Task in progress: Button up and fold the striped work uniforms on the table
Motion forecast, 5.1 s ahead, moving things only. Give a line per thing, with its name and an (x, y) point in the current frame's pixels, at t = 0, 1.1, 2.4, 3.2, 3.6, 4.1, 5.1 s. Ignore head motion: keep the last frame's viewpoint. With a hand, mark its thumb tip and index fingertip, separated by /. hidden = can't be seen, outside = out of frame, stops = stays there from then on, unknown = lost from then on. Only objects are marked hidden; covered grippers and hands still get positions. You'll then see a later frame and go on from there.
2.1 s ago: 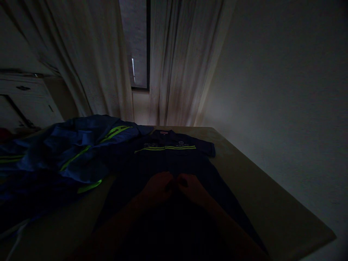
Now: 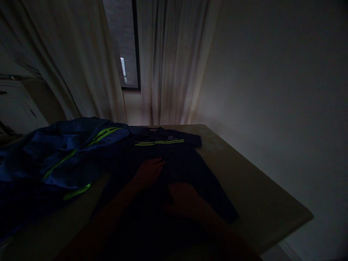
navy striped work shirt: (163, 170) (162, 171) (161, 171) (161, 170) (162, 171) (163, 195) (162, 191)
left hand: (162, 168)/(166, 163) (169, 197)/(174, 194) (169, 198)/(168, 196) (167, 193)/(166, 194) (173, 196)/(172, 179) (166, 215)/(168, 198) (139, 151)/(135, 153)
right hand: (162, 206)/(170, 198) (175, 195)/(177, 199) (175, 196)/(172, 195) (169, 187)/(169, 187) (171, 176)/(171, 164) (182, 205)/(185, 199) (186, 150)/(185, 144)

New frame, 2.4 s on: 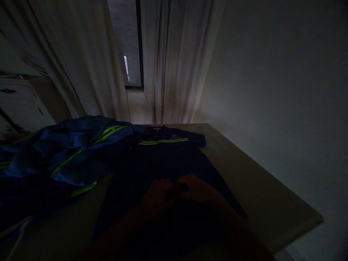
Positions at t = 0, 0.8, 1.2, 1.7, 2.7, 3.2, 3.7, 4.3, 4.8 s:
navy striped work shirt: (166, 170) (166, 169) (167, 170) (168, 194) (166, 189) (167, 188) (169, 190) stops
left hand: (174, 197)/(174, 195) (172, 192)/(171, 193) (179, 195)/(177, 178) (173, 214)/(174, 197) (143, 150)/(139, 152) (129, 148)/(130, 147) (117, 157)/(120, 157) (114, 151)/(110, 155) (138, 151)/(141, 155)
right hand: (181, 195)/(178, 194) (175, 186)/(174, 186) (176, 175)/(176, 163) (188, 205)/(190, 198) (191, 149)/(189, 143) (199, 145)/(200, 144) (210, 152)/(208, 151) (209, 149)/(207, 148) (150, 172)/(146, 161)

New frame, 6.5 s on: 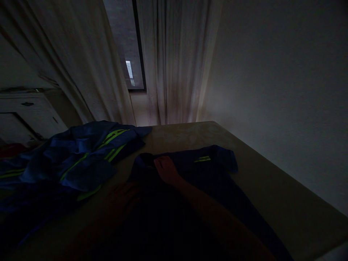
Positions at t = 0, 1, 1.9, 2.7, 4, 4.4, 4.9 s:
navy striped work shirt: (177, 197) (178, 195) (173, 195) hidden (171, 191) (172, 190) (166, 188)
left hand: (137, 198)/(142, 190) (152, 175)/(151, 164) (136, 166)/(134, 162) unknown
right hand: (154, 160)/(153, 164) (150, 168)/(149, 161) (165, 138)/(164, 134) unknown

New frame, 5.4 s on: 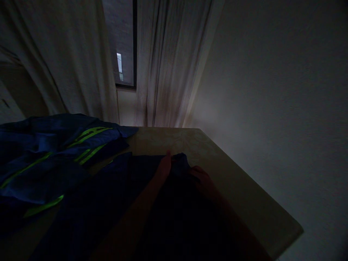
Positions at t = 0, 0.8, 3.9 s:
navy striped work shirt: (147, 197) (147, 198) (189, 193)
left hand: (170, 153)/(176, 159) (181, 171)/(179, 160) (115, 232)/(121, 222)
right hand: (191, 178)/(184, 172) (190, 175)/(188, 170) (166, 241)/(170, 200)

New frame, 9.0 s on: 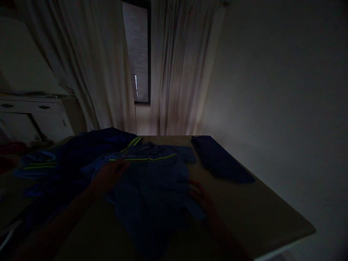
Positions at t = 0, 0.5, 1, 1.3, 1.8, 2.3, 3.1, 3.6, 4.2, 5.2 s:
light blue striped work shirt: (151, 186) (149, 184) (149, 199) (151, 194) (151, 187) (150, 181) (150, 185) (151, 186) (148, 176) (154, 183)
right hand: (192, 190)/(187, 181) (189, 191)/(185, 181) (185, 197)/(183, 186) (172, 187)/(172, 174) (173, 180)/(174, 170) (173, 180)/(174, 170) (174, 180)/(175, 171) (181, 173)/(181, 167) (170, 189)/(169, 184) (187, 172)/(188, 163)

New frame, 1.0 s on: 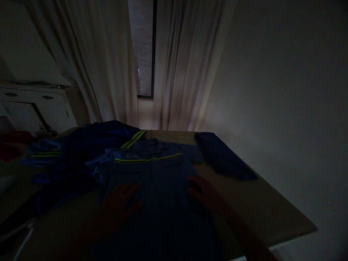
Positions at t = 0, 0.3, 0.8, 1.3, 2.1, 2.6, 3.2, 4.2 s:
light blue striped work shirt: (153, 191) (154, 187) (154, 181) (153, 175) (153, 178) (155, 179) (152, 170) (158, 177)
left hand: (139, 202)/(139, 188) (151, 179)/(148, 166) (154, 153)/(153, 154) (145, 135)/(143, 135) (115, 138)/(113, 137) (171, 211)/(176, 208) (152, 191)/(148, 192) (156, 195)/(158, 182)
right hand: (189, 191)/(186, 181) (175, 181)/(175, 169) (176, 174)/(177, 165) (176, 174)/(177, 165) (177, 175)/(178, 166) (184, 168)/(184, 162) (173, 183)/(172, 178) (190, 168)/(191, 158)

